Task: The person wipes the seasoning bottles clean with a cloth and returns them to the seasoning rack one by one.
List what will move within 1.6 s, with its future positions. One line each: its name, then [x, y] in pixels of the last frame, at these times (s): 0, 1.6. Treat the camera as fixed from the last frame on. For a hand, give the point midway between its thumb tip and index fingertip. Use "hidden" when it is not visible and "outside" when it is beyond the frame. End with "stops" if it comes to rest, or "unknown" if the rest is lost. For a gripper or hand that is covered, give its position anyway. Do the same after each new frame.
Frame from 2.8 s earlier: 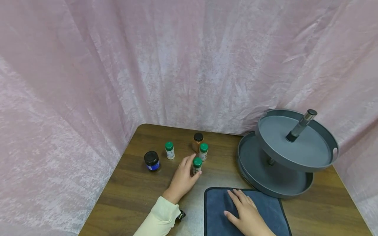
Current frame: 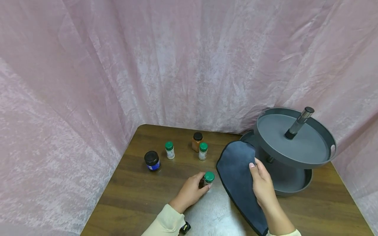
dark blue-gray cloth: [242, 182] [230, 187]
right hand: [247, 159] [210, 177]

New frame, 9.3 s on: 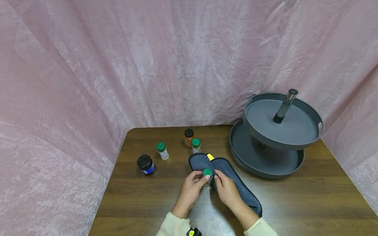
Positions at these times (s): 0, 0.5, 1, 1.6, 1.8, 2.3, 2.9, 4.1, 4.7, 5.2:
dark blue-gray cloth: [229, 177] [229, 177] [228, 176] [229, 178] [228, 178] [228, 176] [228, 178] [228, 178] [227, 178] [220, 175]

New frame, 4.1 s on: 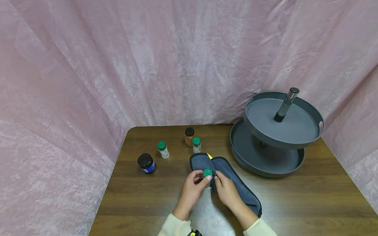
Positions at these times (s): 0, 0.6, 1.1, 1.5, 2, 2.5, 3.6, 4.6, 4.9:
green-capped seasoning bottle: [208, 176] [210, 179] [210, 176] [205, 174] [202, 174] [200, 170] [200, 172] [200, 172] [203, 176]
dark blue-gray cloth: [229, 176] [228, 176] [220, 174] [219, 183] [216, 186] [217, 178] [216, 180] [218, 182] [219, 178]
left hand: [205, 174] [210, 176] [207, 172] [201, 171] [201, 172] [200, 168] [199, 170] [199, 171] [201, 174]
right hand: [210, 173] [210, 170] [213, 168] [217, 170] [208, 177] [214, 172] [214, 176] [217, 175] [218, 173]

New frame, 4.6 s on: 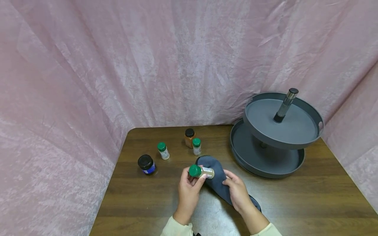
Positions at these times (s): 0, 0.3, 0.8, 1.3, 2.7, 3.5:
green-capped seasoning bottle: [201, 172] [204, 176] [202, 171] [204, 173] [218, 126] [243, 105]
dark blue-gray cloth: [220, 182] [220, 178] [218, 184] [219, 182] [232, 196] [232, 198]
left hand: [200, 171] [203, 174] [202, 170] [204, 172] [218, 124] [244, 102]
right hand: [218, 175] [219, 173] [215, 179] [217, 177] [239, 188] [241, 193]

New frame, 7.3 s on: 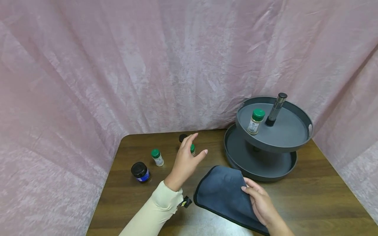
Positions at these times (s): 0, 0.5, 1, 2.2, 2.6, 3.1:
dark blue-gray cloth: [228, 197] [231, 191] [235, 189] [230, 188] [229, 187] [226, 186]
black jar with blue label: [141, 172] [141, 172] [141, 172] [143, 175] [154, 178] [173, 180]
left hand: [201, 141] [169, 152] [144, 162] [143, 172] [156, 176] [175, 178]
right hand: [237, 183] [237, 176] [240, 173] [233, 174] [232, 172] [228, 170]

